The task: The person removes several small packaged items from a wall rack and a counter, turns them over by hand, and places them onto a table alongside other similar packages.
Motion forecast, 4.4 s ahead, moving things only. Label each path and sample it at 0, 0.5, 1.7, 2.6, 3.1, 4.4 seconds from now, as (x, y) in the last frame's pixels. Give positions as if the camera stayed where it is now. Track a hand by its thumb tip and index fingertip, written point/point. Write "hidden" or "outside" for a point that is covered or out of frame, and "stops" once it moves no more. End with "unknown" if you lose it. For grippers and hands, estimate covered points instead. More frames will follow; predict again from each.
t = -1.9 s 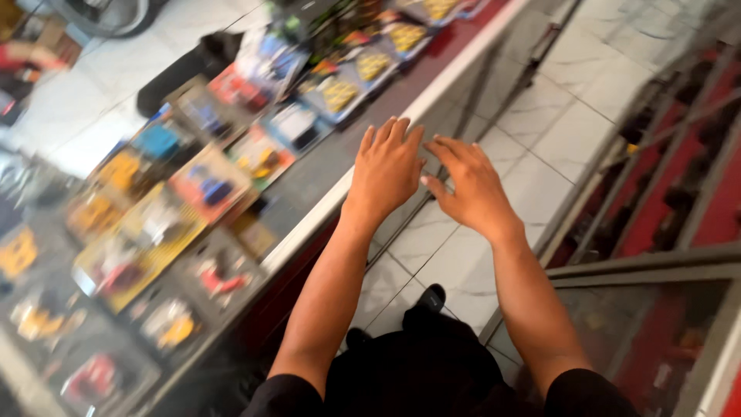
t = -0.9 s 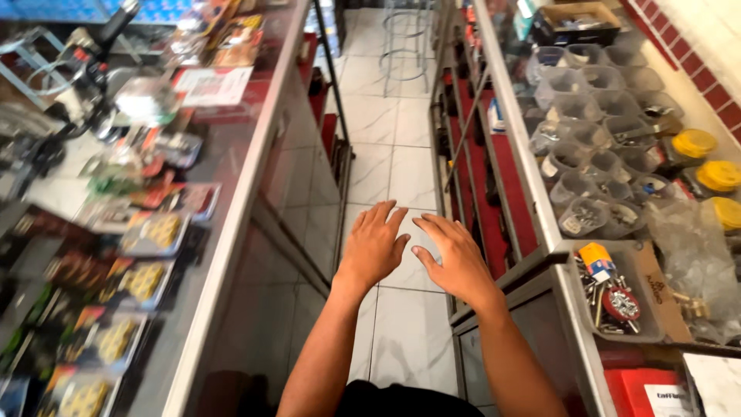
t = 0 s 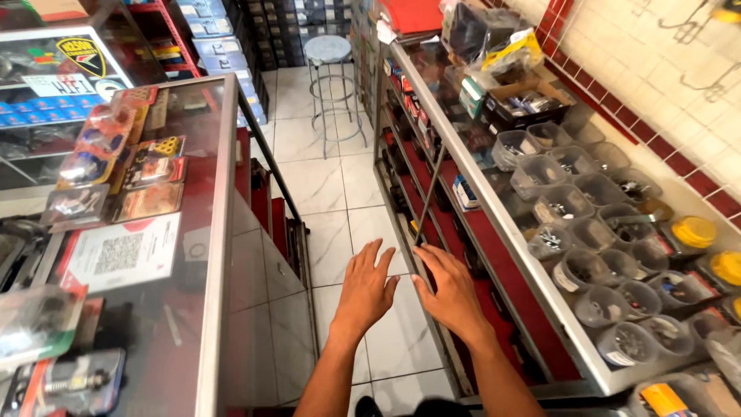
left hand: (396, 278)/(391, 247) (388, 203)/(385, 177) (381, 49)/(380, 34) outside outside outside
right hand: (415, 277)/(416, 247) (399, 194)/(401, 171) (387, 45)/(388, 33) outside outside outside

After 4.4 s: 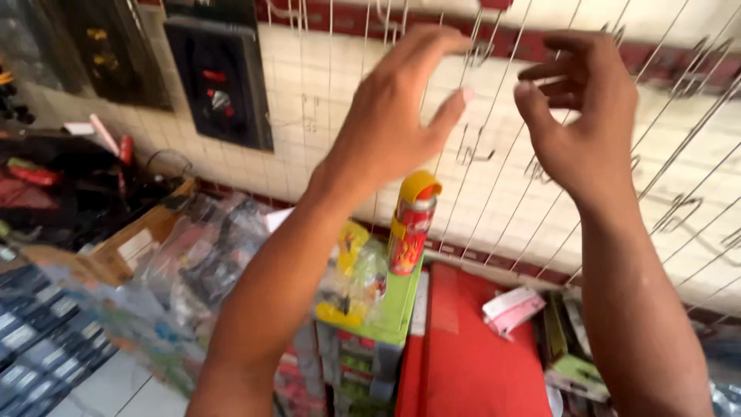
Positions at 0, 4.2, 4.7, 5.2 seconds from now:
left hand: (466, 99)/(465, 53) outside unknown
right hand: (523, 90)/(554, 54) outside unknown

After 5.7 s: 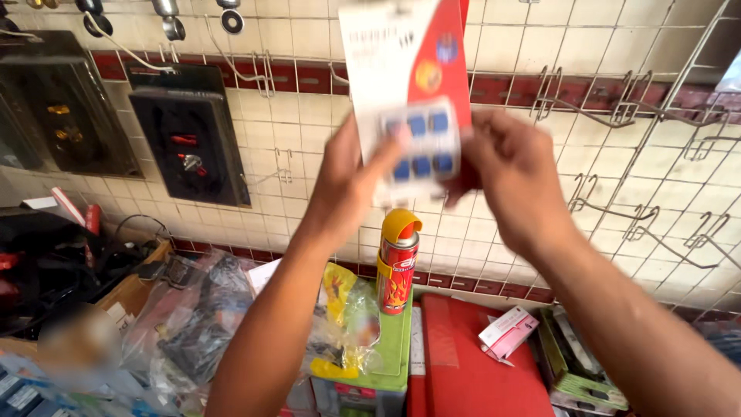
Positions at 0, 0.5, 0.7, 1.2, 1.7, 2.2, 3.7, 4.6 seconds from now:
white and red blister pack of blue rollers: (408, 102) (355, 292) (324, 339) outside outside hidden hidden hidden
left hand: (395, 129)/(403, 106) (349, 336)/(351, 283) (319, 388)/(323, 334) outside outside unknown
right hand: (464, 131)/(445, 132) (402, 328)/(385, 315) (366, 382)/(354, 359) outside outside unknown

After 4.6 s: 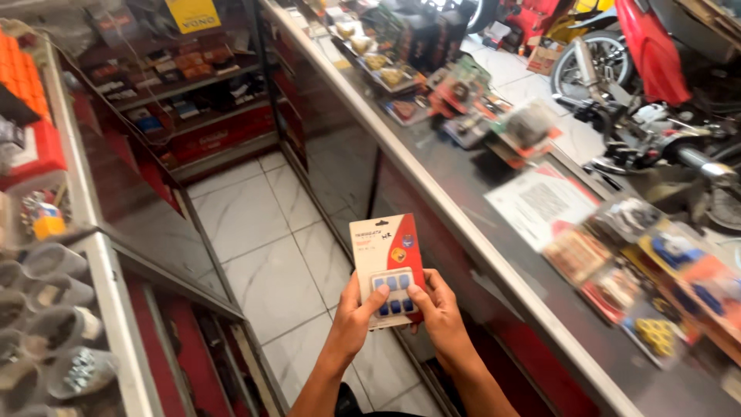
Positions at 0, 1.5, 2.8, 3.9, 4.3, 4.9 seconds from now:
white and red blister pack of blue rollers: (388, 271) (271, 87) (257, 16) outside outside outside
left hand: (383, 286)/(387, 265) (264, 82)/(268, 81) (244, 3)/(252, 7) (270, 0)/outside outside outside
right hand: (412, 285)/(406, 279) (283, 83)/(282, 88) (262, 11)/(262, 16) outside outside outside

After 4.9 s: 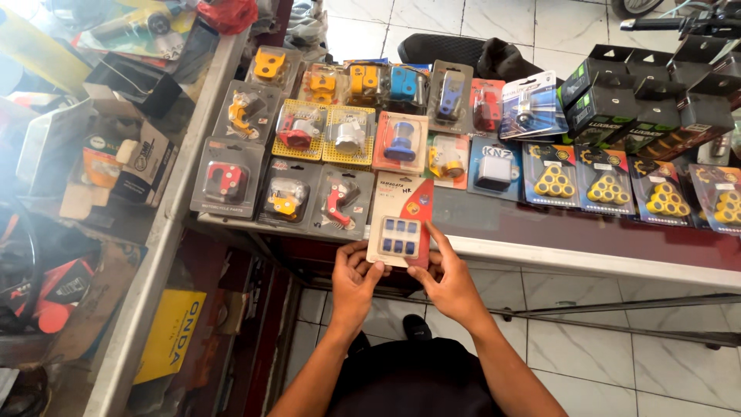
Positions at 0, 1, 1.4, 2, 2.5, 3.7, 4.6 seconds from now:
white and red blister pack of blue rollers: (401, 220) (394, 219) (397, 217) (398, 213) (389, 214) (447, 196) (447, 196)
left hand: (381, 262)/(367, 244) (374, 259)/(361, 251) (374, 256)/(362, 249) (377, 254)/(369, 245) (375, 255)/(374, 252) (513, 302)/(518, 281) outside
right hand: (409, 270)/(427, 221) (404, 267)/(421, 220) (405, 268)/(421, 218) (452, 216)/(462, 185) (459, 180)/(450, 156) (536, 249)/(548, 223) outside

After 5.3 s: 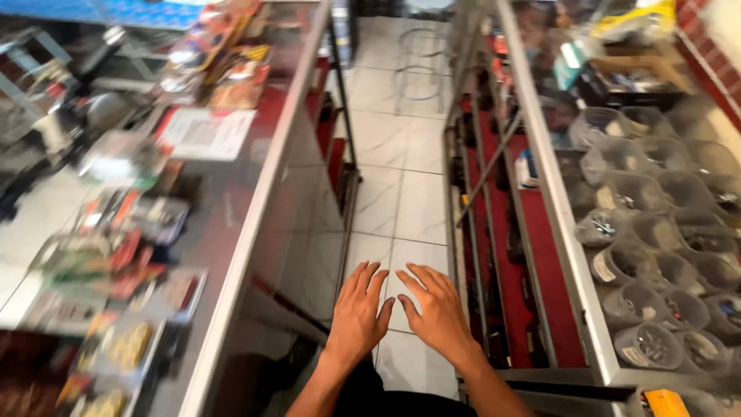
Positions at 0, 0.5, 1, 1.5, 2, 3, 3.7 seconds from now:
left hand: (389, 301)/(384, 272) (409, 214)/(408, 191) (437, 140)/(437, 121) (465, 74)/(466, 56) (474, 40)/(477, 24) outside outside
right hand: (403, 298)/(400, 272) (425, 214)/(429, 194) (451, 138)/(456, 122) (476, 73)/(480, 60) (484, 39)/(489, 27) outside outside

